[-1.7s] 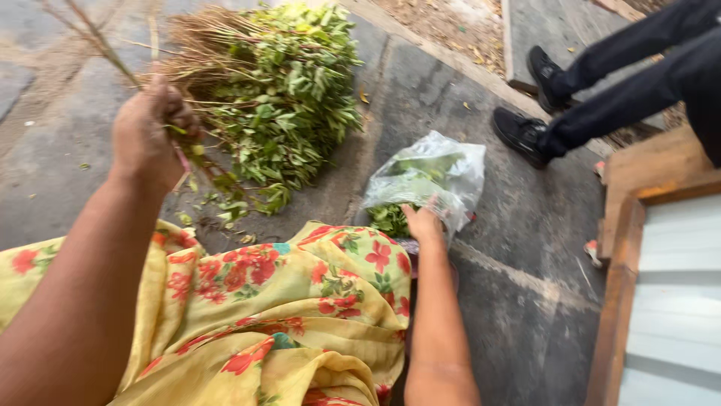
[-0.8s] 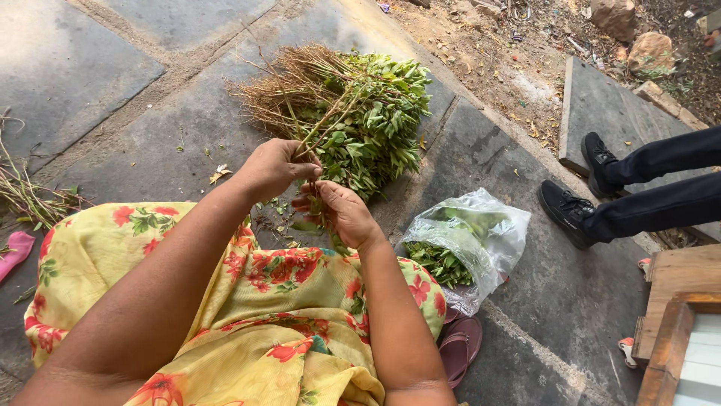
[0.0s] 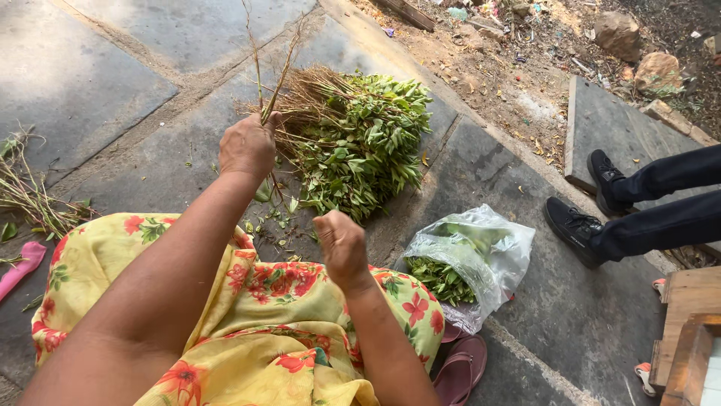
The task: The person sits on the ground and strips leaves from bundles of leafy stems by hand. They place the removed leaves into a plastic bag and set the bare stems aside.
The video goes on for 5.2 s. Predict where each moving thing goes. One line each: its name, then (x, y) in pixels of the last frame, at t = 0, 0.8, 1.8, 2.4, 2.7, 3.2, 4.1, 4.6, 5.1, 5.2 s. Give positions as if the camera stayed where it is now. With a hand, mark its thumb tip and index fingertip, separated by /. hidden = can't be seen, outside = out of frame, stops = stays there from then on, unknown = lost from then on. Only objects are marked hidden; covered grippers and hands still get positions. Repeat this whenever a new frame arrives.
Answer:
bunch of thin rooted stems: (266, 124) (267, 159) (220, 170) (242, 178) (238, 170) (230, 165) (216, 156) stops
left hand: (283, 113)/(273, 132) (270, 140)/(272, 161) (231, 153)/(230, 163) (264, 182)/(266, 179) (261, 170)/(266, 175) unknown
right hand: (322, 215)/(321, 228) (263, 226)/(270, 246) (313, 184)/(323, 177) (282, 191)/(285, 191) (296, 165)/(289, 167) (245, 177)/(244, 181) (252, 210)/(278, 214) (291, 199)/(288, 195) (279, 210)/(275, 202) (291, 189)/(288, 185)

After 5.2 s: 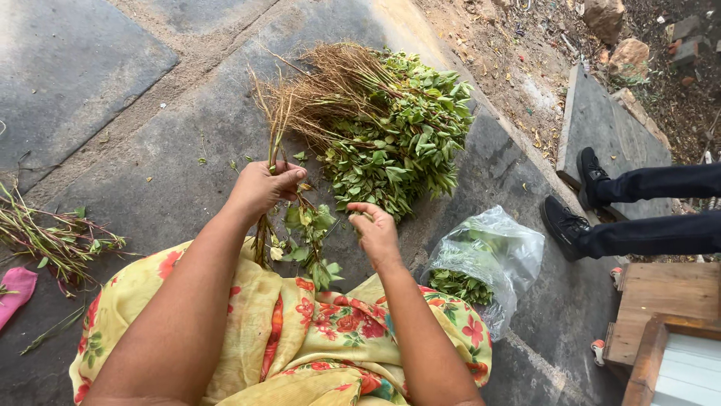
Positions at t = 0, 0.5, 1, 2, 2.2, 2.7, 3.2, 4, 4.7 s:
bunch of thin rooted stems: (272, 178) (291, 177) (299, 188) (282, 173) (287, 178) (297, 185) (303, 199) (283, 162) (293, 173)
left hand: (303, 173)/(303, 177) (312, 184)/(308, 184) (317, 194)/(318, 187) (309, 174)/(313, 173) (312, 182)/(320, 180) (314, 194)/(313, 192) (315, 209)/(307, 202) (301, 167)/(293, 170) (302, 172)/(297, 171)
right hand: (348, 215)/(342, 208) (297, 214)/(292, 215) (309, 214)/(305, 207) (356, 212)/(347, 213) (330, 208)/(320, 206) (304, 206)/(306, 204) (309, 231)/(313, 227) (342, 212)/(333, 217) (294, 209)/(300, 215)

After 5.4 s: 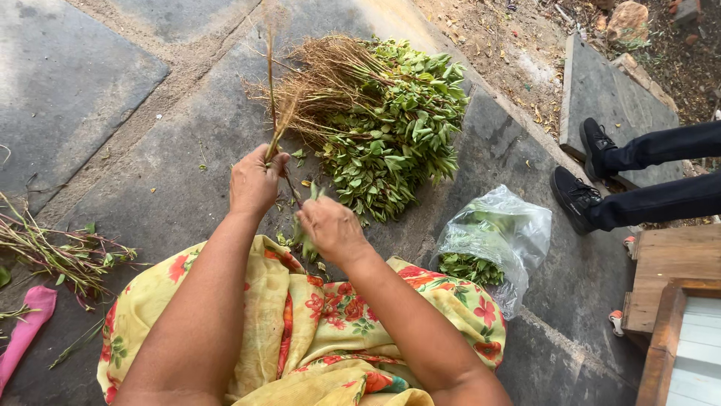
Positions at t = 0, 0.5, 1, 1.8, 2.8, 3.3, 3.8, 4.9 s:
bunch of thin rooted stems: (272, 158) (264, 150) (251, 151) (240, 180) (213, 144) (226, 140) (72, 248) (72, 248)
bunch of leafy stems: hidden hidden hidden hidden (366, 155) (357, 208) (351, 201) (309, 203)
left hand: (281, 149)/(274, 156) (283, 146)/(282, 155) (263, 136)/(268, 143) (242, 133)/(247, 139) (229, 140)/(228, 134) (236, 131)/(234, 126) unknown
right hand: (291, 221)/(305, 225) (305, 206)/(302, 186) (294, 205)/(292, 212) (463, 242)/(456, 250) (357, 145)/(358, 122) (351, 211)/(347, 204) (347, 204)/(342, 201) (326, 202)/(322, 199)

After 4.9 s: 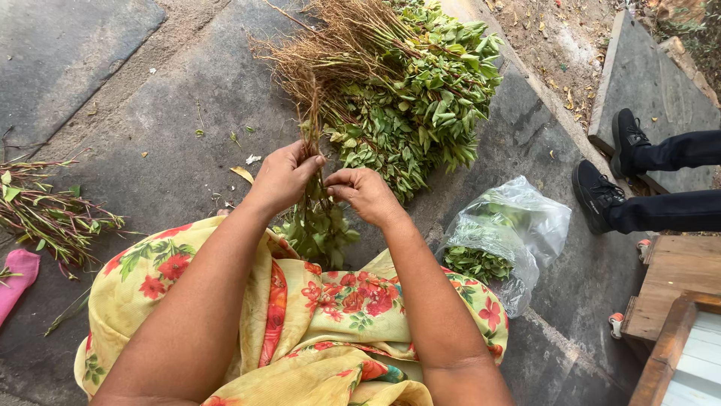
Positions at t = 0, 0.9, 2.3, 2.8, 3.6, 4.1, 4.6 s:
bunch of leafy stems: (313, 186) (284, 169) (277, 170) (355, 179) (306, 167) (310, 181) (303, 179)
left hand: (319, 157)/(316, 155) (301, 140)/(297, 134) (296, 129)/(299, 122) (234, 113)/(165, 88) (318, 164)/(317, 162) (318, 175)/(322, 165) (321, 173)/(322, 163)
right hand: (332, 186)/(328, 181) (319, 178)/(319, 181) (323, 197)/(323, 186) (362, 195)/(360, 198) (323, 176)/(311, 176) (312, 198)/(317, 196) (310, 188)/(313, 190)

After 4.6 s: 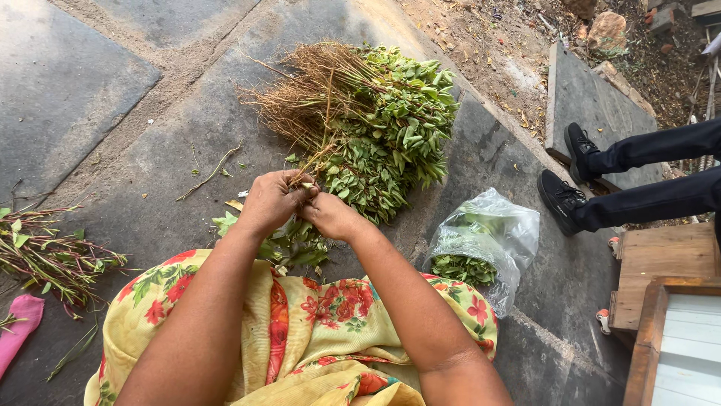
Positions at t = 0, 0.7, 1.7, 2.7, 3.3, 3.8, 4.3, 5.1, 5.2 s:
bunch of leafy stems: (295, 201) (270, 192) (289, 201) (279, 188) (258, 187) (289, 198) (327, 225) (306, 194) (300, 193)
long pale stem: hidden hidden (327, 128) (279, 99) (231, 103) (229, 104) (2, 254) (52, 341) (52, 341)
left hand: (311, 192)/(311, 184) (281, 156)/(280, 156) (308, 176)/(316, 175) (296, 171)/(291, 170) (269, 140)/(267, 141) (287, 152)/(288, 155) (103, 115)/(80, 139) (304, 171)/(304, 166) (302, 172)/(302, 168)
right hand: (301, 209)/(304, 212) (301, 222)/(304, 239) (299, 234)/(297, 229) (317, 200)/(314, 192) (293, 207)/(290, 218) (303, 220)/(306, 206) (334, 239)/(333, 230) (328, 202)/(330, 187) (320, 202)/(321, 195)

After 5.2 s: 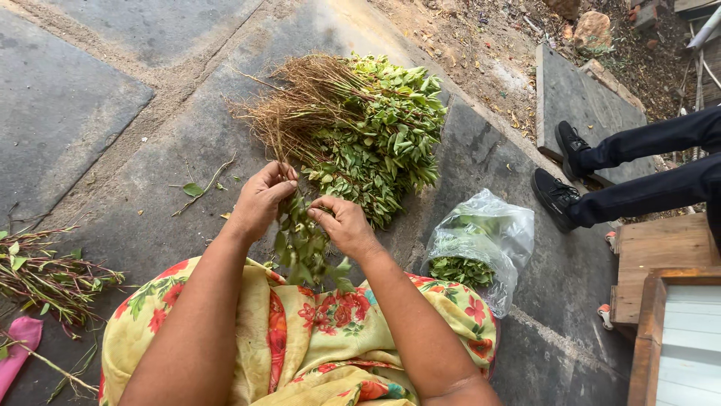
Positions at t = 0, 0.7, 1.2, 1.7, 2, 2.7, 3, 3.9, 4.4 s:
bunch of leafy stems: (293, 203) (292, 211) (261, 200) (266, 202) (265, 202) (278, 198) (299, 214) (293, 207) (251, 197)
left hand: (294, 183)/(294, 178) (301, 186)/(303, 183) (268, 164)/(266, 164) (277, 164)/(275, 163) (275, 162)/(274, 163) (290, 171)/(288, 169) (310, 197)/(314, 193) (302, 194)/(300, 194) (274, 171)/(271, 174)
right hand: (313, 211)/(314, 204) (311, 216)/(308, 222) (304, 241)/(300, 253) (317, 253)/(303, 253) (323, 225)/(313, 219) (299, 225)/(300, 232) (305, 230)/(295, 237) (308, 239)/(315, 240) (423, 243)/(421, 254)

